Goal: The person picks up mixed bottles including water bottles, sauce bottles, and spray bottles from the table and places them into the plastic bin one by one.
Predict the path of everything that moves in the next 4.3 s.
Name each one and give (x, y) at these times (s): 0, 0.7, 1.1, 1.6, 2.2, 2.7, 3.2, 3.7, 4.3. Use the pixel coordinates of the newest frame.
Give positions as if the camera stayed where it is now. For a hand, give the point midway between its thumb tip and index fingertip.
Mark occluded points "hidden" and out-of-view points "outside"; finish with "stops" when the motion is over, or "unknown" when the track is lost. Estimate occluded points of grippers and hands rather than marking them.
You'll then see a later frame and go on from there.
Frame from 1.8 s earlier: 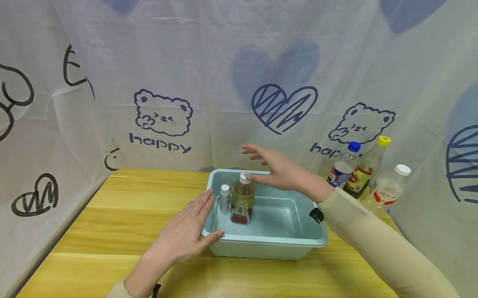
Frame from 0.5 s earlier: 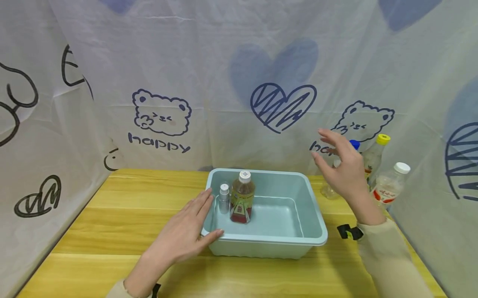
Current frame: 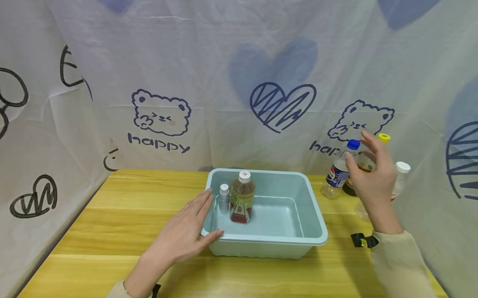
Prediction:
clear water bottle with white cap and red label: (388, 190) (388, 190) (388, 190) (381, 190) (381, 192) (379, 192) (381, 188) (378, 180) (370, 175)
right hand: (347, 143) (381, 159) (384, 165) (379, 171) (380, 173) (379, 175) (381, 172) (379, 167) (374, 164)

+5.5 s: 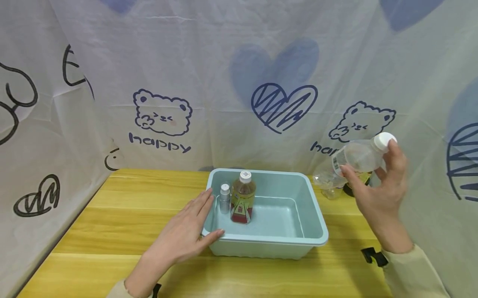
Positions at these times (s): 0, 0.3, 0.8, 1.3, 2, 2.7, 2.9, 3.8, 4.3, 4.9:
clear water bottle with white cap and red label: (352, 162) (344, 160) (327, 162) (308, 168) (284, 186) (272, 192) stops
right hand: (357, 155) (350, 153) (334, 155) (310, 159) (282, 171) (272, 176) (271, 178) (270, 178) (276, 175) (297, 168)

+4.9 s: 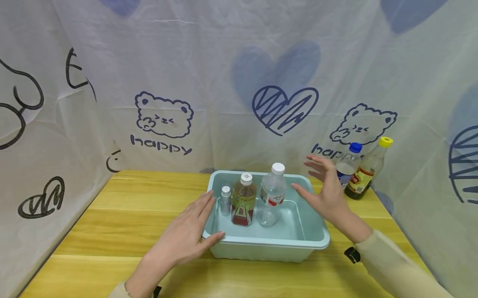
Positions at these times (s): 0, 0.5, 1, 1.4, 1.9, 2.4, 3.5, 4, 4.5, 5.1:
right hand: (298, 170) (317, 164) (334, 156) (341, 152) (344, 151) (341, 153) (337, 156) (341, 156) (344, 153) (344, 152)

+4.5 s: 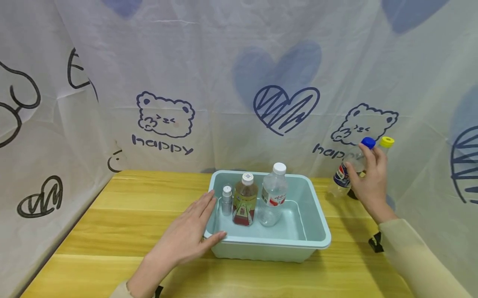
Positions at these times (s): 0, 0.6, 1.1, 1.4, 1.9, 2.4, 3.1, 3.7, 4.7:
Pepsi bottle with blue cap: (350, 169) (349, 165) (349, 163) (351, 163) (354, 160) (348, 162) (329, 175) (301, 191) (255, 205)
right hand: (346, 153) (345, 152) (346, 151) (349, 151) (356, 147) (355, 148) (335, 162) (305, 180) (256, 192)

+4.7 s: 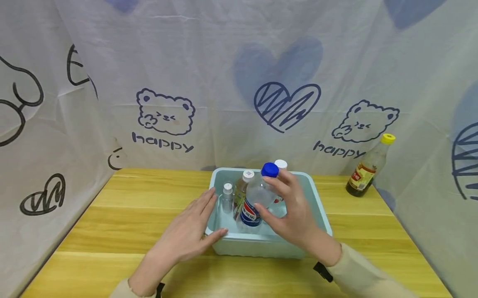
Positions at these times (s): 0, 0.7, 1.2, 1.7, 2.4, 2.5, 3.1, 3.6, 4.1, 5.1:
Pepsi bottle with blue cap: (256, 202) (235, 203) (232, 207) stops
right hand: (257, 189) (233, 193) (230, 196) (229, 198) (234, 191) (235, 189) (263, 178) (294, 175) (327, 170) (368, 159)

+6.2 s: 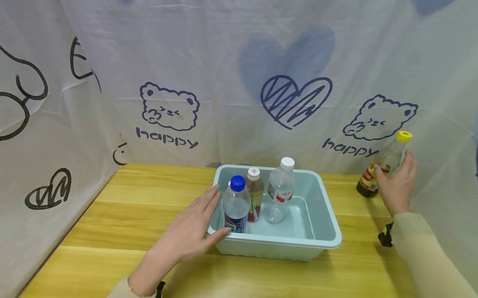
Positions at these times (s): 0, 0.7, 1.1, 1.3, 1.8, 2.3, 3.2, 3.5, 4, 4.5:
sauce bottle with yellow cap: (382, 165) (382, 164) (382, 165) (382, 166) (382, 170) (386, 171) (391, 166) (394, 166) (402, 165) (401, 161)

